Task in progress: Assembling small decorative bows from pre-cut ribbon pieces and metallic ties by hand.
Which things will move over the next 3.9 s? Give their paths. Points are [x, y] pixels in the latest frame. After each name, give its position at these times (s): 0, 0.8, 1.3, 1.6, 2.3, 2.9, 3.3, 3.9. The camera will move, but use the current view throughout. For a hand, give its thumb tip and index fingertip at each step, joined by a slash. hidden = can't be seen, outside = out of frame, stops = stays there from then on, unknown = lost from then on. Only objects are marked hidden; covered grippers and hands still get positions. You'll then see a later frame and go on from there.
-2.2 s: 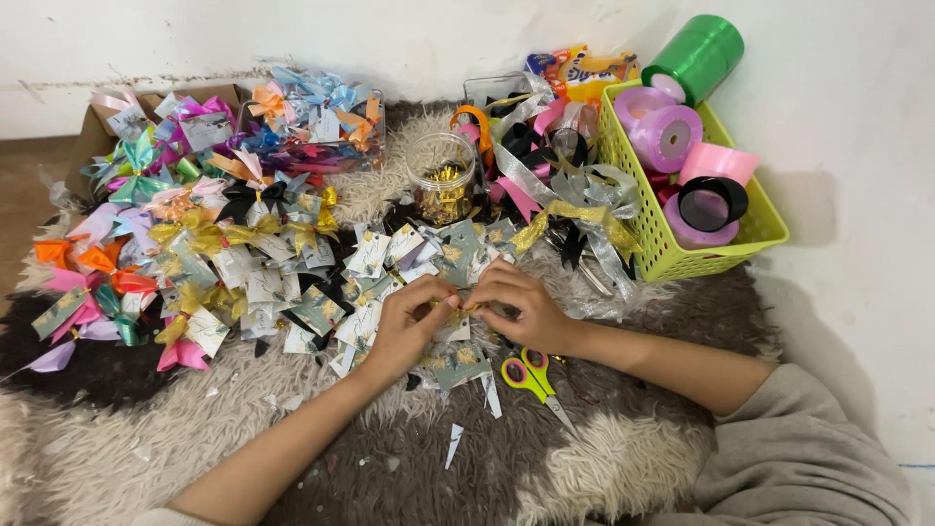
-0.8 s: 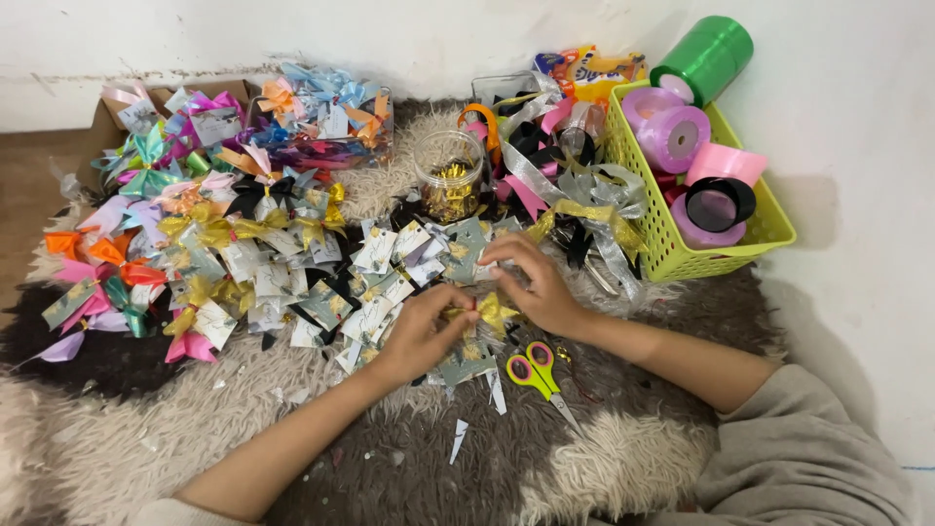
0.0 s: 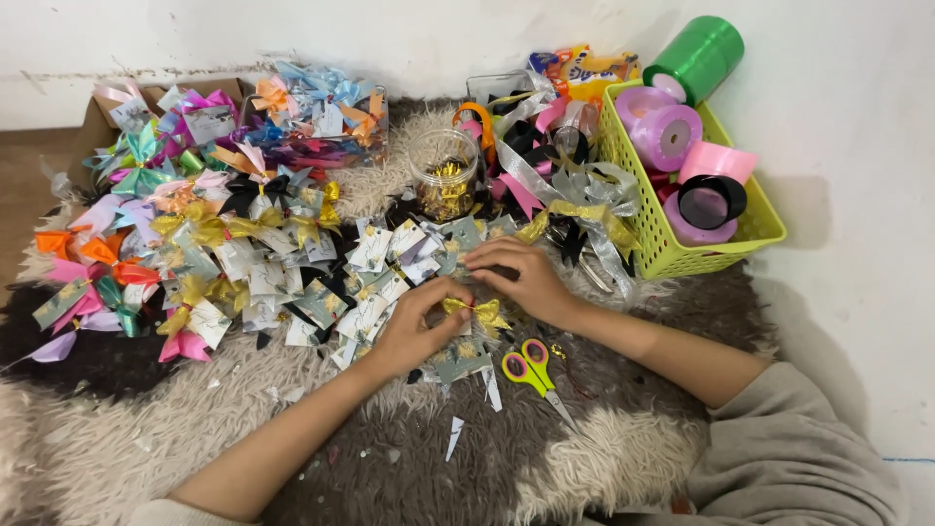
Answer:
gold ribbon bow with red tie: [476, 310] [474, 304] [471, 294] [470, 294] [469, 291] [462, 282] [466, 290] [462, 290]
left hand: [469, 314]/[474, 308] [465, 312]/[466, 305] [463, 295]/[461, 287] [462, 294]/[459, 288] [464, 296]/[457, 293] [449, 282]/[444, 282] [461, 294]/[455, 291] [471, 304]/[464, 289]
right hand: [474, 275]/[466, 269] [494, 256]/[501, 240] [495, 250]/[492, 239] [487, 262]/[484, 259] [485, 264]/[477, 266] [468, 301]/[469, 293] [473, 302]/[469, 285] [472, 285]/[466, 280]

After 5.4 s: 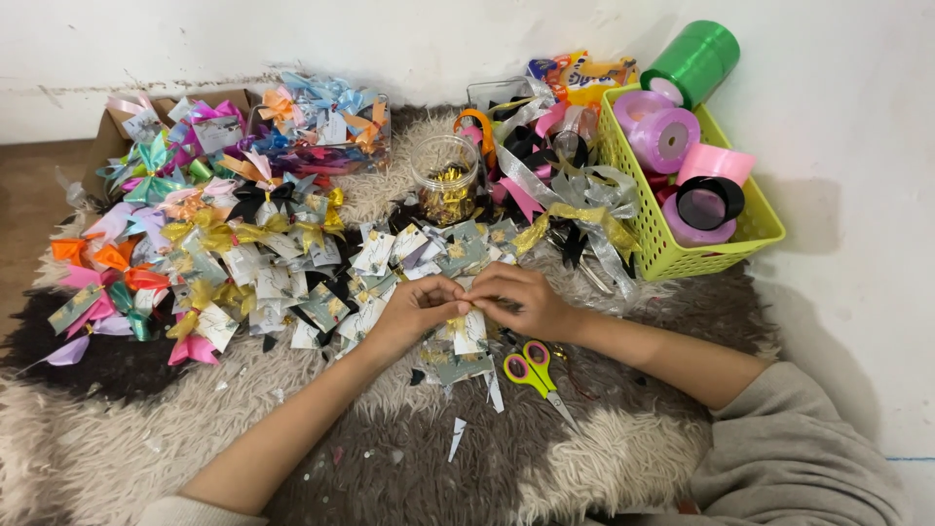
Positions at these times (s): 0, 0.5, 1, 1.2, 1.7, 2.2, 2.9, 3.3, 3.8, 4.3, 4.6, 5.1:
gold ribbon bow with red tie: [462, 307] [465, 297] [449, 263] [376, 219] hidden hidden [210, 225] stops
small paper gift tag: [469, 333] [460, 322] [451, 291] [374, 248] hidden hidden hidden hidden hidden hidden hidden hidden
sheer gold ribbon piece: [574, 215] [574, 215] [574, 215] [574, 215] [574, 215] [574, 215] [574, 215] [574, 215] [574, 215] [574, 215] [553, 232] [481, 300]
left hand: [470, 308]/[468, 299] [462, 302]/[457, 296] [435, 274]/[433, 269] [359, 230]/[360, 219] [221, 233]/[219, 235] [228, 187]/[234, 190] [455, 311]/[458, 301] [456, 309]/[454, 302] [457, 308]/[455, 302] [453, 306]/[460, 300] [451, 308]/[457, 299] [478, 328]/[484, 281]
right hand: [474, 300]/[465, 298] [479, 290]/[473, 266] [484, 282]/[476, 252] [483, 286]/[472, 263] [482, 296]/[466, 284] [481, 298]/[462, 293] [474, 299]/[462, 300] [473, 301]/[461, 304] [469, 303]/[462, 311] [514, 232]/[513, 213] [540, 223]/[551, 212] [482, 314]/[475, 316]

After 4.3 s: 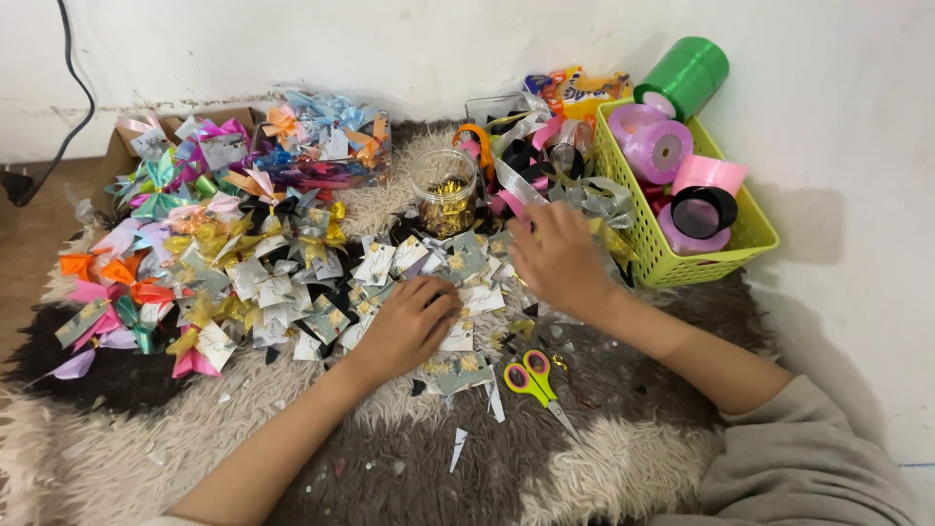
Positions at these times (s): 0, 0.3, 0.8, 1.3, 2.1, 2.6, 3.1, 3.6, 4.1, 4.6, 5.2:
sheer gold ribbon piece: [599, 229] [547, 241] [476, 306] [462, 296] [455, 264] [469, 282] [466, 292] stops
left hand: [453, 315]/[460, 309] [451, 316]/[457, 308] [477, 335]/[483, 289] [459, 314]/[457, 322] [425, 279]/[424, 270] [449, 302]/[443, 299] [471, 314]/[463, 316] [468, 313]/[464, 320] [458, 307]/[468, 318] [476, 315]/[476, 313] [475, 315]/[473, 317]
right hand: [512, 241]/[511, 223] [537, 233]/[549, 221] [481, 322]/[474, 324] [495, 285]/[478, 283] [497, 288]/[489, 286] [489, 296]/[488, 289] [482, 304]/[484, 295] [475, 310]/[480, 299] [475, 315]/[481, 299] [475, 310]/[482, 297] [476, 301]/[477, 296]

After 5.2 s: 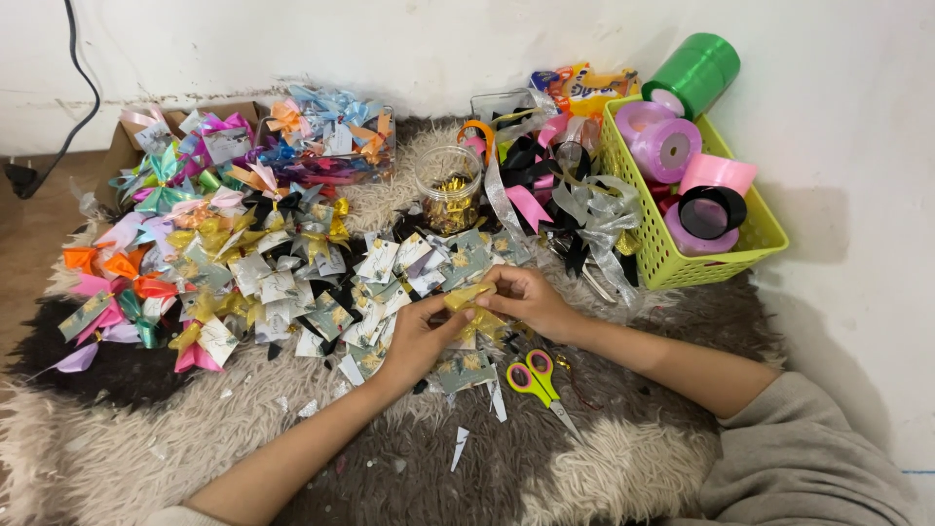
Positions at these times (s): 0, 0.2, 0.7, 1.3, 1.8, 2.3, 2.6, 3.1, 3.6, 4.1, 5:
sheer gold ribbon piece: [470, 301] [470, 302] [475, 305] [474, 306] [472, 305] [476, 316] [476, 322] [479, 324] [480, 324] [475, 311] [470, 307]
right hand: [478, 300]/[479, 295] [480, 305]/[478, 296] [488, 284]/[482, 293] [478, 306]/[473, 275] [476, 311]/[472, 299] [479, 301]/[480, 305] [479, 315]/[484, 310] [477, 311]/[479, 298] [480, 312]/[479, 295] [474, 319]/[467, 280] [480, 307]/[473, 269]

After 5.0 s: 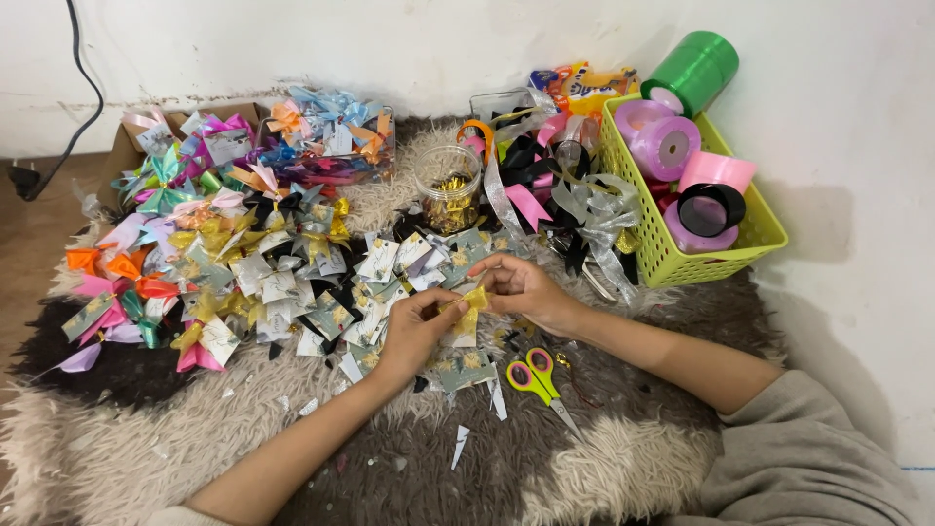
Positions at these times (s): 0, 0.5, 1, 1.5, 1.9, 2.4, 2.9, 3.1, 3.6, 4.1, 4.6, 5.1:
gold metallic twist tie: hidden hidden hidden hidden [440, 173] [503, 112] [481, 293] [481, 294] [479, 294] [477, 295] [472, 284] [474, 285]
right hand: [479, 307]/[472, 269] [484, 286]/[477, 270] [436, 165]/[434, 172] [453, 173]/[451, 191] [444, 152]/[429, 163] [522, 120]/[514, 128] [476, 304]/[478, 296] [487, 315]/[476, 303] [485, 309]/[471, 298] [484, 286]/[475, 288] [487, 289]/[479, 292] [477, 289]/[474, 285]

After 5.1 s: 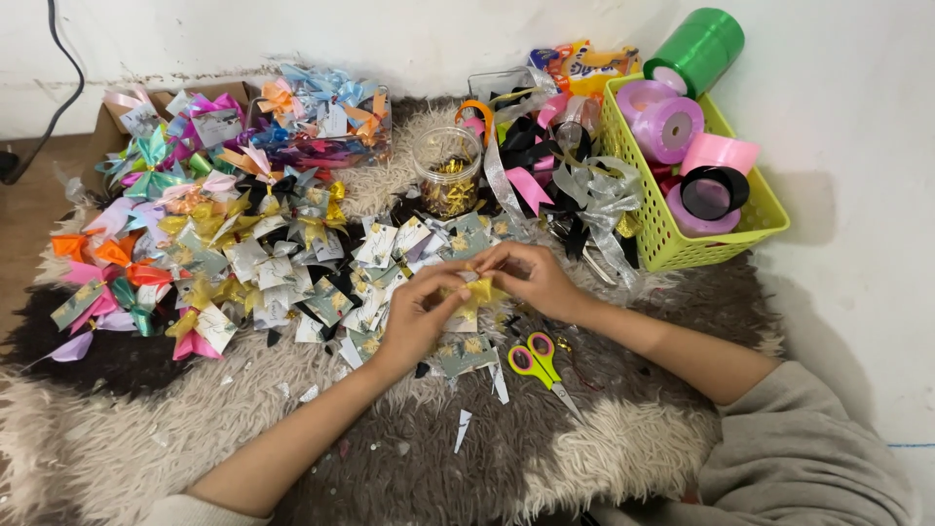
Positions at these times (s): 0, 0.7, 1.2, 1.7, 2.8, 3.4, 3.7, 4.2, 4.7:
sheer gold ribbon piece: [479, 291] [474, 284] [475, 284] [477, 286] [500, 327] [495, 322] [479, 304] [455, 274] [468, 284]
gold metallic twist tie: [479, 273] hidden hidden [493, 272] [490, 283] [488, 295] [484, 299] [473, 291] [472, 293]
left hand: [469, 295]/[473, 292] [463, 289]/[464, 284] [464, 290]/[467, 285] [468, 289]/[471, 287] [492, 323]/[492, 324] [488, 318]/[491, 319] [469, 302]/[471, 302] [438, 270]/[441, 271] [459, 285]/[457, 282]
right hand: [482, 277]/[479, 273] [484, 291]/[482, 279] [483, 297]/[472, 267] [486, 276]/[479, 261] [487, 272]/[489, 271] [487, 294]/[480, 285] [487, 299]/[480, 289] [481, 301]/[479, 296] [474, 305]/[471, 294]

